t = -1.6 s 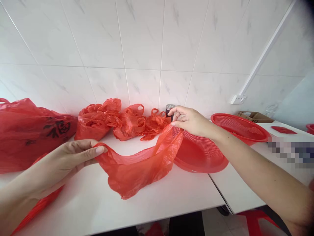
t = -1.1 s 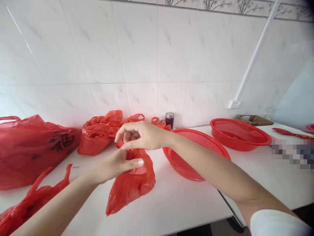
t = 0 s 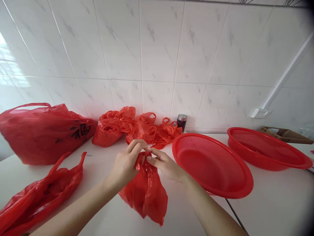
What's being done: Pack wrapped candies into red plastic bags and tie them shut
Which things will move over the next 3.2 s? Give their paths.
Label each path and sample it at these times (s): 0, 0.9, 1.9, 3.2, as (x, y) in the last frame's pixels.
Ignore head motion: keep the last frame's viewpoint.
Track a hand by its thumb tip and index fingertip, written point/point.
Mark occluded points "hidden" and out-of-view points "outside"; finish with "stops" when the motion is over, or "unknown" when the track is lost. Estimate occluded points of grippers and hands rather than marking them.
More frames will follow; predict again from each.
small red plastic bag: (146, 190) (136, 182) (139, 182) (125, 181)
right hand: (148, 154)/(142, 156) (159, 160)/(163, 164) (159, 186)/(160, 183) (161, 168)/(165, 169)

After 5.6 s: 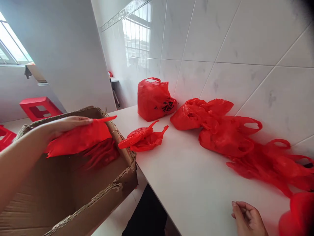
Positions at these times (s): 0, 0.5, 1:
small red plastic bag: (81, 138) (97, 152) (107, 162)

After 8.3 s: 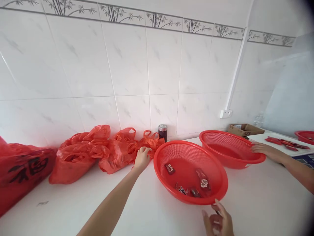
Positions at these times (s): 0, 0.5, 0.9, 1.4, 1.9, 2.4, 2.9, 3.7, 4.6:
red plastic colander basket: (190, 172) (203, 160) stops
small red plastic bag: (149, 146) (151, 146) (152, 156) (154, 177) (134, 232) (140, 222) (145, 204) (163, 233) outside
bunch of wrapped candies: (176, 179) (185, 163) stops
bunch of wrapped candies: (202, 184) (212, 169) stops
left hand: (151, 155)/(151, 151) (154, 148)/(153, 144) unknown
right hand: (209, 209)/(217, 198) (170, 205)/(171, 186) (175, 201)/(174, 187) (182, 200)/(179, 197) (154, 216)/(146, 209) (169, 201)/(165, 205) (184, 192)/(189, 193) outside (184, 185)/(176, 162)

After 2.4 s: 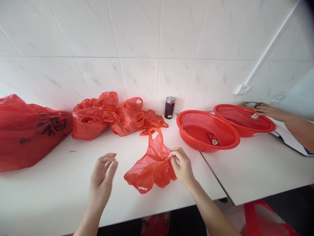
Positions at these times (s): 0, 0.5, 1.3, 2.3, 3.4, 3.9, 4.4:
small red plastic bag: (151, 167) (154, 157) (167, 176) (163, 191) hidden hidden hidden
bunch of wrapped candies: (192, 131) (192, 131) (192, 131) (192, 131) (191, 140) (189, 138) (186, 135)
left hand: (116, 163)/(115, 163) (130, 165)/(134, 162) (158, 167)/(162, 157) (142, 180)/(137, 162) unknown
right hand: (175, 157)/(171, 159) (188, 152)/(193, 153) (163, 187)/(160, 180) (188, 147)/(182, 130) (194, 152)/(187, 140) (194, 142)/(189, 136) (187, 139)/(183, 132)

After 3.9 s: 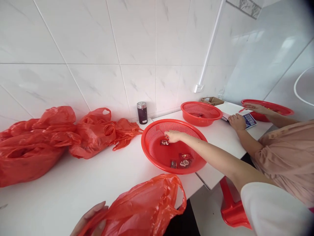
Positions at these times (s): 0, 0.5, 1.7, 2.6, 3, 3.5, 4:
small red plastic bag: hidden hidden (112, 217) (115, 216) (109, 217) (70, 220) (77, 196)
bunch of wrapped candies: (165, 140) (161, 138) (129, 194) (129, 194) (129, 194) hidden hidden
bunch of wrapped candies: (182, 161) (182, 161) (179, 163) (165, 143) (113, 197) hidden hidden
right hand: (170, 143)/(165, 138) (163, 142)/(158, 136) (180, 170)/(172, 163) (164, 145)/(161, 143) (122, 204)/(119, 188) (142, 146)/(135, 154) (143, 134)/(139, 139)

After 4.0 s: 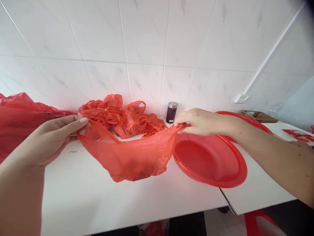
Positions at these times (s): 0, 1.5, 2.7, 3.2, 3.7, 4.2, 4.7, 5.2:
small red plastic bag: (135, 156) (132, 167) (131, 173) (129, 168) (138, 167) (134, 164) (134, 165) (141, 167)
left hand: (87, 120)/(87, 129) (141, 132)/(136, 138) (120, 153)/(128, 153) (112, 165)/(117, 163) (119, 161)/(122, 162) (113, 164)/(115, 163) (108, 160)/(108, 155) (137, 164)/(134, 159)
right hand: (183, 128)/(178, 131) (121, 121)/(120, 117) (148, 134)/(145, 140) (143, 147)/(142, 151) (150, 147)/(150, 150) unknown

